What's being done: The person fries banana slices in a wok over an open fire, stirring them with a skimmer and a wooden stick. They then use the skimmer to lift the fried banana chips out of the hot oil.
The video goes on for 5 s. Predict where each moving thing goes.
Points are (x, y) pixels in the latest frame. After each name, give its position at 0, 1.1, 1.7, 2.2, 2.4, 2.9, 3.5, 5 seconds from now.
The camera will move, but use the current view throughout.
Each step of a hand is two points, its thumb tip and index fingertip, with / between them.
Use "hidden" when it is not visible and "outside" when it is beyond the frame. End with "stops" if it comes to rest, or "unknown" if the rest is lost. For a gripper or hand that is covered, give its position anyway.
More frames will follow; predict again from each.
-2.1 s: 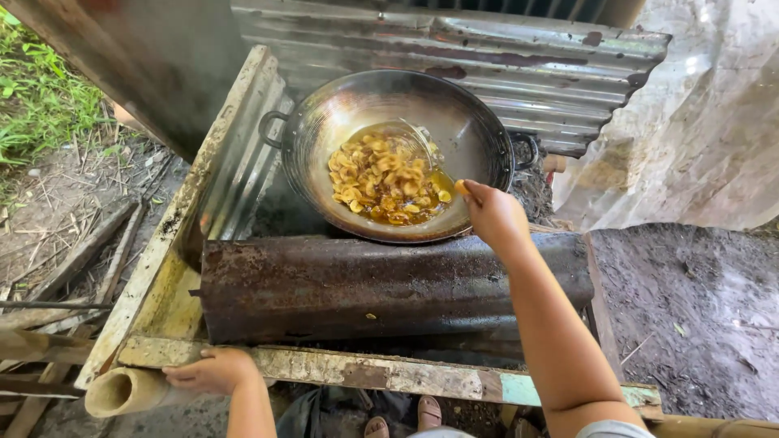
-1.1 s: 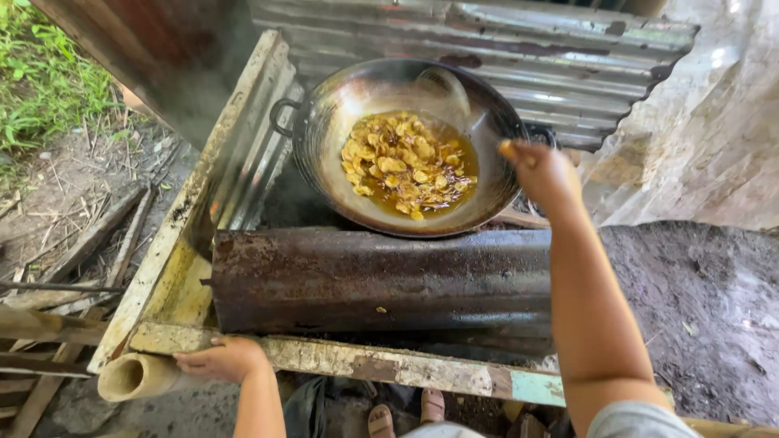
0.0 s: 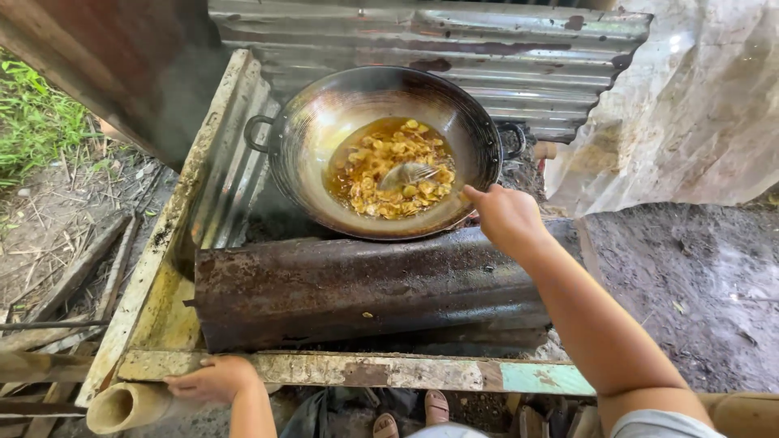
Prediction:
wire skimmer with orange handle: (448, 184) (457, 127) (456, 183) (445, 222) (456, 178) (443, 151) (434, 171) (469, 232)
right hand: (491, 211)/(466, 187) (470, 139)/(477, 131) (489, 204)/(474, 189) (482, 246)/(467, 225) (488, 204)/(478, 190) (466, 170)/(466, 158) (472, 194)/(458, 175) (517, 258)/(501, 236)

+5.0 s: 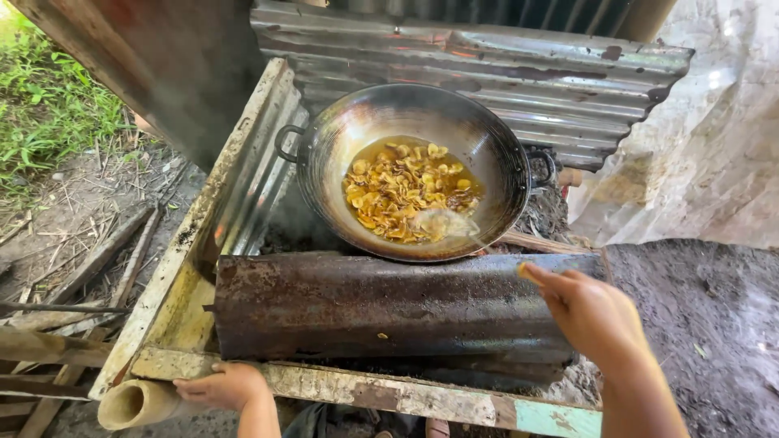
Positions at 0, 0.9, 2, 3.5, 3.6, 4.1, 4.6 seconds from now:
wire skimmer with orange handle: (493, 252) (460, 146) (487, 231) (495, 145) (475, 168) (465, 224) (455, 229)
right hand: (541, 282)/(526, 258) (493, 168)/(490, 153) (530, 264)/(513, 242) (514, 165)/(509, 156) (488, 190)/(489, 178) (501, 250)/(482, 229) (491, 261)/(481, 244)

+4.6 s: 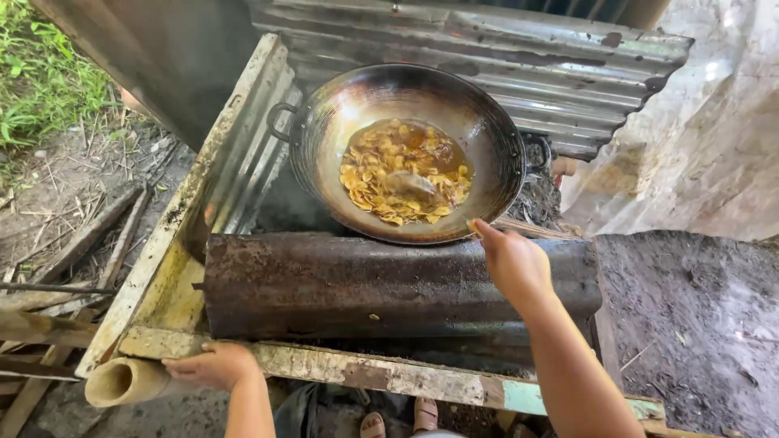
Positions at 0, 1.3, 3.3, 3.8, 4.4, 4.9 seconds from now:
wire skimmer with orange handle: (453, 212) (414, 143) (511, 165) (502, 164) (495, 166) (497, 171)
long wooden firewood stick: (531, 229) (531, 229) (531, 229) (531, 229) (539, 210) (540, 229)
right hand: (488, 245)/(479, 227) (451, 164)/(438, 145) (572, 200)/(560, 165) (616, 147)/(590, 151) (542, 239)/(544, 230) (556, 262)/(552, 251)

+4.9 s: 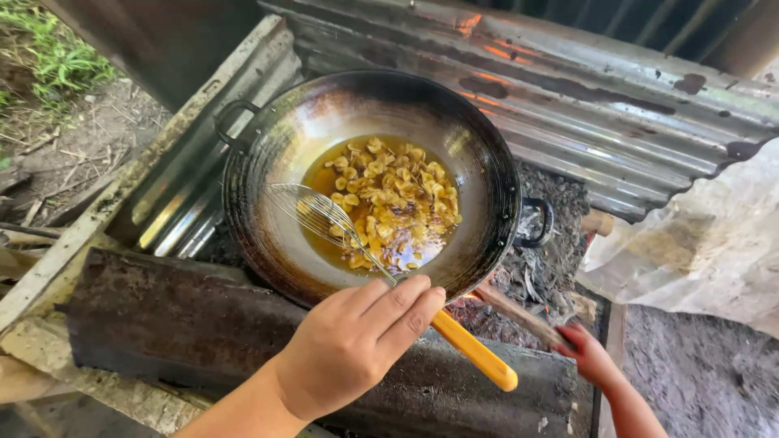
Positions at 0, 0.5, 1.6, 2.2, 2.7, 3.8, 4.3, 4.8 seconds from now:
wire skimmer with orange handle: (392, 280) (387, 300) (377, 306) (390, 288) (401, 294) (450, 217) (424, 213) (386, 209)
long wooden firewood stick: (521, 316) (519, 320) (623, 387) (607, 357) (515, 302) (441, 328) stops
left hand: (408, 325)/(435, 286) (412, 351)/(438, 313) (396, 355)/(426, 314) (409, 337)/(439, 298) (428, 346)/(455, 310) (329, 341)/(340, 310) (84, 398)/(25, 396) (139, 399)/(95, 388)
right hand: (553, 344)/(554, 326) (558, 361)/(555, 340) (694, 426)/(686, 414) (648, 382)/(642, 366) (523, 309)/(527, 291) (485, 279)/(484, 234) (453, 243)/(455, 215) (409, 244)/(408, 222)

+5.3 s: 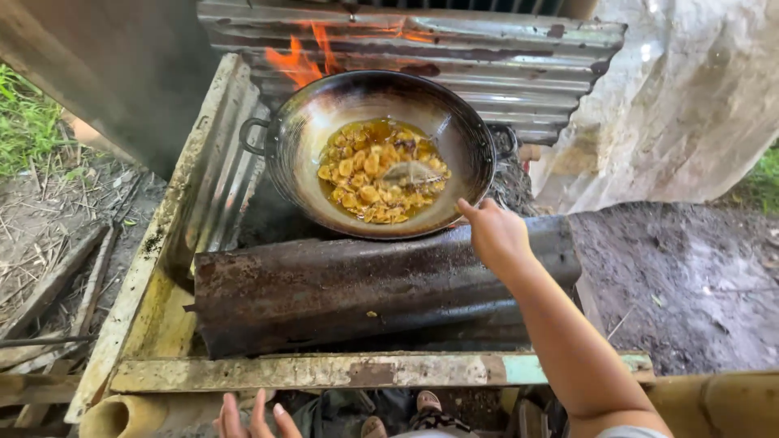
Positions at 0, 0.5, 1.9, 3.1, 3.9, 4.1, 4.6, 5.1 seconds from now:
wire skimmer with orange handle: (446, 195) (443, 197) (447, 161) (476, 207) (575, 201) (575, 201) (575, 201) (470, 163)
left hand: (272, 405)/(254, 395) (259, 373)/(224, 369) (202, 367)/(174, 378) (338, 267)/(376, 227) (549, 269)/(582, 267) (575, 278)/(591, 272) (499, 235)/(499, 203) (404, 261)/(399, 239)
right hand: (486, 227)/(462, 206) (477, 217)/(459, 201) (460, 173)/(454, 158) (493, 232)/(479, 215) (606, 250)/(601, 230) (566, 312)/(553, 271) (592, 251)/(546, 220) (483, 184)/(474, 172)

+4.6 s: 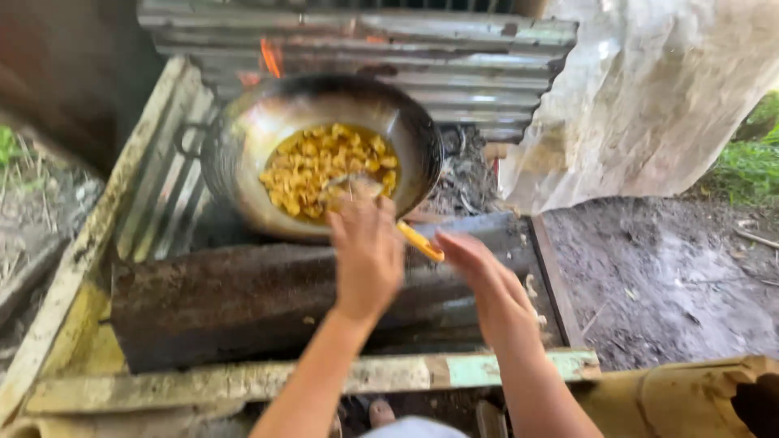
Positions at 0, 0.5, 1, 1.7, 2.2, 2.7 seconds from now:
wire skimmer with orange handle: (389, 219) (376, 163) (357, 146) (341, 172) (358, 190) (389, 143)
left hand: (408, 240)/(406, 207) (307, 269)/(301, 245) (374, 255)/(375, 240) (389, 218)/(392, 207) (414, 226)/(415, 214) (422, 217)/(416, 201)
right hand: (495, 258)/(456, 224) (416, 184)/(410, 172) (389, 161)/(393, 160) (408, 205)/(398, 189) (433, 225)/(419, 206) (418, 161)/(419, 162)

